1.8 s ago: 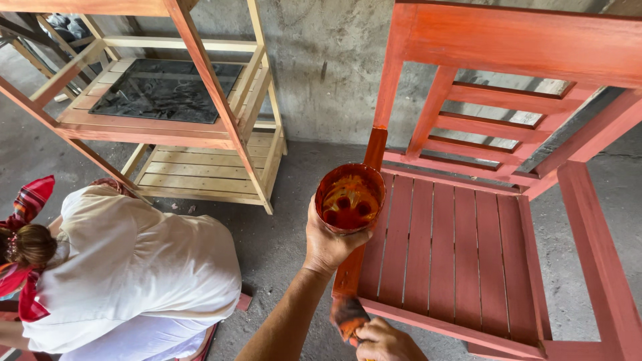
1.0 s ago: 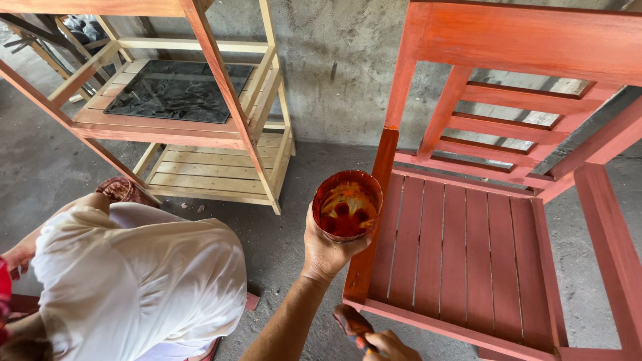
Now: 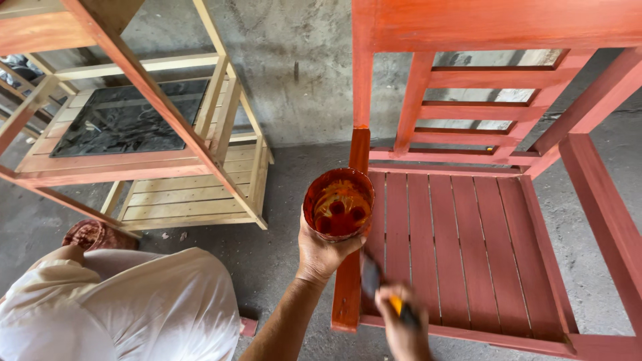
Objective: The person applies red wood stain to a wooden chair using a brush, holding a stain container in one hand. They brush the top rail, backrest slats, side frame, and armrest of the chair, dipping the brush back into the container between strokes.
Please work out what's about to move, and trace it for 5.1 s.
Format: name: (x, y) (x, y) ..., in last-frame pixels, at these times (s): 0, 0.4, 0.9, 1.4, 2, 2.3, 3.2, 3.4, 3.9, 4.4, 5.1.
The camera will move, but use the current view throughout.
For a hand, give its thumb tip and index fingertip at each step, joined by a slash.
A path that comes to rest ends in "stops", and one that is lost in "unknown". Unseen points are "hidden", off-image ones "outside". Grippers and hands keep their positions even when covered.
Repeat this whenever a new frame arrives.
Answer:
round red plastic stain cup: (339, 205) (345, 186) (322, 161) (324, 166) (330, 211) (331, 217) (312, 230) (314, 231) (317, 226) (316, 219) (309, 182)
paintbrush with yellow and black handle: (384, 292) (386, 275) (388, 172) (388, 182) (387, 310) (390, 338) (388, 325) (393, 326) (397, 326) (414, 321) (379, 200)
left hand: (367, 237)/(330, 193) (368, 212)/(337, 177) (349, 177)/(319, 156) (353, 186)/(317, 159) (363, 237)/(322, 202) (366, 243)/(324, 210) (344, 259)/(307, 225) (346, 260)/(307, 226) (352, 256)/(312, 221) (351, 247)/(309, 214) (341, 203)/(300, 176)
right hand: (379, 293)/(380, 292) (381, 280)/(384, 277) (384, 175)/(387, 173) (385, 186)/(388, 185) (383, 319)/(388, 317) (381, 342)/(388, 338) (381, 318)/(388, 313) (392, 319)/(396, 315) (394, 318)/(398, 315) (415, 317)/(416, 312) (380, 200)/(383, 195)

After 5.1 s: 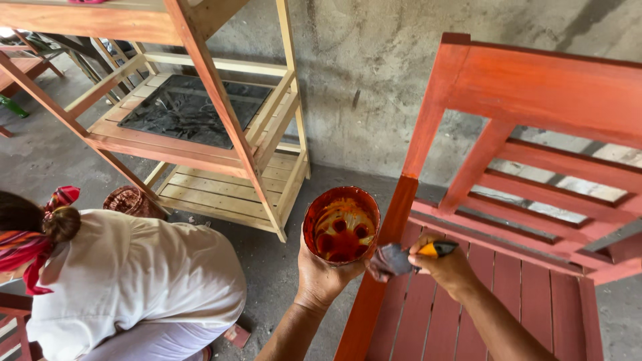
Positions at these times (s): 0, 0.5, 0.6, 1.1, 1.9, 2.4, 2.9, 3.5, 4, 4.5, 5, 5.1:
round red plastic stain cup: (341, 226) (366, 197) (376, 192) (397, 191) (390, 184) (386, 194) (379, 196) (382, 198) (370, 203) (375, 184) (367, 174) (368, 173)
paintbrush with yellow and black handle: (409, 258) (418, 199) (421, 222) (454, 247) (430, 219) (425, 218) (438, 216) (436, 210) (427, 221) (454, 169) (447, 151) (453, 153)
left hand: (368, 258)/(333, 216) (395, 225)/(360, 189) (406, 218)/(372, 184) (422, 219)/(389, 181) (412, 213)/(385, 176) (409, 223)/(384, 188) (402, 225)/(379, 191) (407, 224)/(384, 193) (397, 230)/(373, 200) (404, 212)/(378, 178) (395, 201)/(372, 165) (363, 179)/(374, 170)
right hand: (410, 258)/(414, 254) (417, 208)/(417, 208) (417, 231)/(419, 230) (450, 256)/(452, 251) (425, 219)/(428, 216) (422, 236)/(417, 220) (435, 216)/(441, 214) (434, 215)/(435, 210) (421, 237)/(421, 237) (457, 204)/(453, 195) (444, 178)/(442, 163) (440, 169)/(444, 165)

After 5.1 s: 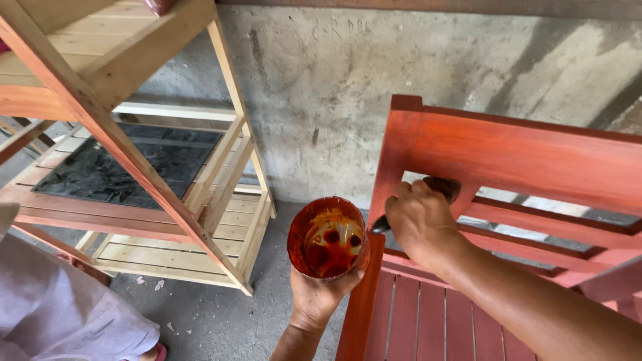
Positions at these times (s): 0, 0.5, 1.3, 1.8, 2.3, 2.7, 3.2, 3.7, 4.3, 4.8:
round red plastic stain cup: (326, 238) (329, 237) (336, 244) (444, 257) (533, 265) (544, 264) (547, 273) (534, 280) (503, 280) (507, 291)
paintbrush with yellow and black handle: (416, 204) (407, 221) (409, 258) (550, 336) outside outside outside (583, 312) (556, 313) (560, 324)
left hand: (319, 250)/(334, 229) (362, 271)/(334, 230) (368, 276)/(339, 236) (470, 305)/(446, 251) (570, 313)/(531, 255) (581, 304)/(539, 253) (584, 315)/(545, 253) (567, 326)/(525, 264) (539, 324)/(500, 272) (541, 337)/(501, 280)
right hand: (405, 221)/(408, 216) (405, 234)/(410, 229) (402, 255)/(406, 252) (546, 332)/(555, 332) (639, 305)/outside outside outside (578, 312)/(587, 310) (552, 327)/(550, 316) (550, 323)/(559, 320)

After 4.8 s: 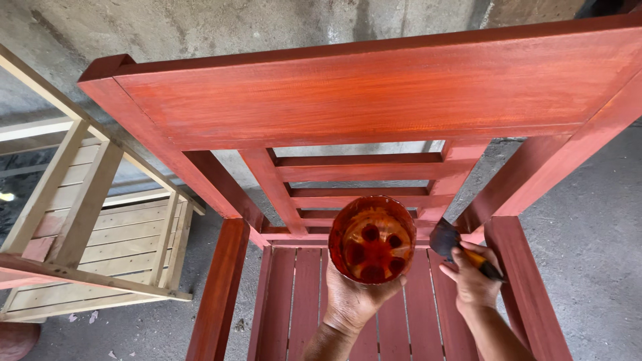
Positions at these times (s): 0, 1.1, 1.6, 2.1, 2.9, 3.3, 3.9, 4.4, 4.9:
round red plastic stain cup: (371, 241) (362, 231) (371, 216) (360, 228) (363, 288) (337, 301) (319, 285) (301, 279) (266, 267)
paintbrush with yellow and black handle: (461, 250) (444, 244) (528, 193) (464, 241) (384, 337) (365, 321) (363, 246) (366, 223) (294, 232)
left hand: (404, 280)/(366, 230) (397, 266)/(365, 221) (409, 254)/(371, 197) (394, 261)/(351, 211) (385, 331)/(337, 261) (362, 346)/(331, 274) (343, 310)/(305, 271) (325, 302)/(287, 274) (295, 279)/(241, 274)
right hand: (452, 251)/(461, 245) (445, 251)/(443, 251) (524, 223)/(517, 215) (476, 263)/(463, 251) outside/(369, 356) (364, 335)/(356, 332) (386, 245)/(383, 242) (377, 224)/(379, 223) (293, 237)/(294, 231)

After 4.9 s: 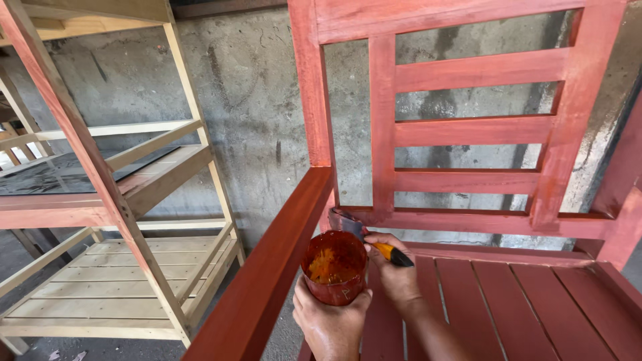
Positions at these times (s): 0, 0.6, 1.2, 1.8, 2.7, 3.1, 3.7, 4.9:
round red plastic stain cup: (334, 267) (355, 274) (381, 278) (375, 276) (357, 266) (353, 265) (362, 267) (353, 268)
paintbrush with yellow and black handle: (369, 239) (504, 252) (472, 238) (379, 275) (442, 218) (381, 240) (539, 249) (574, 255)
left hand: (368, 291)/(302, 272) (382, 300)/(321, 271) (407, 315)/(346, 270) (399, 311)/(346, 264) (383, 294)/(325, 263) (377, 291)/(312, 259) (385, 298)/(324, 261) (379, 296)/(318, 262)
right hand: (367, 245)/(368, 239) (505, 262)/(510, 258) (459, 238)/(465, 233) (383, 285)/(370, 284) (462, 219)/(461, 212) (388, 251)/(378, 234) (535, 249)/(543, 247) (563, 261)/(575, 256)

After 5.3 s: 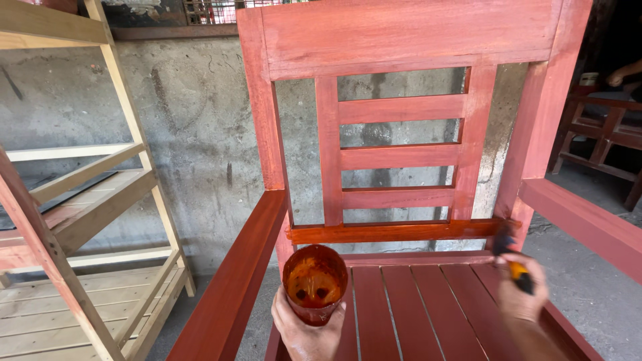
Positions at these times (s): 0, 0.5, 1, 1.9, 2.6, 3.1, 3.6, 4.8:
round red plastic stain cup: (315, 284) (324, 281) (347, 265) (388, 269) (387, 265) (381, 265) (380, 266) (320, 261)
paintbrush with yellow and black handle: (511, 259) (474, 257) (509, 257) (519, 128) (513, 144) (507, 111) (475, 195) (339, 189)
left hand: (342, 306)/(281, 282) (351, 303)/(288, 273) (377, 290)/(312, 264) (416, 292)/(351, 259) (411, 292)/(350, 255) (404, 290)/(344, 256) (405, 292)/(341, 259) (351, 277)/(290, 268)
right hand: (500, 255)/(507, 255) (467, 253)/(471, 249) (502, 256)/(506, 254) (516, 117)/(532, 121) (503, 153)/(504, 151) (503, 126)/(499, 120) (485, 215)/(467, 209) (331, 200)/(337, 194)

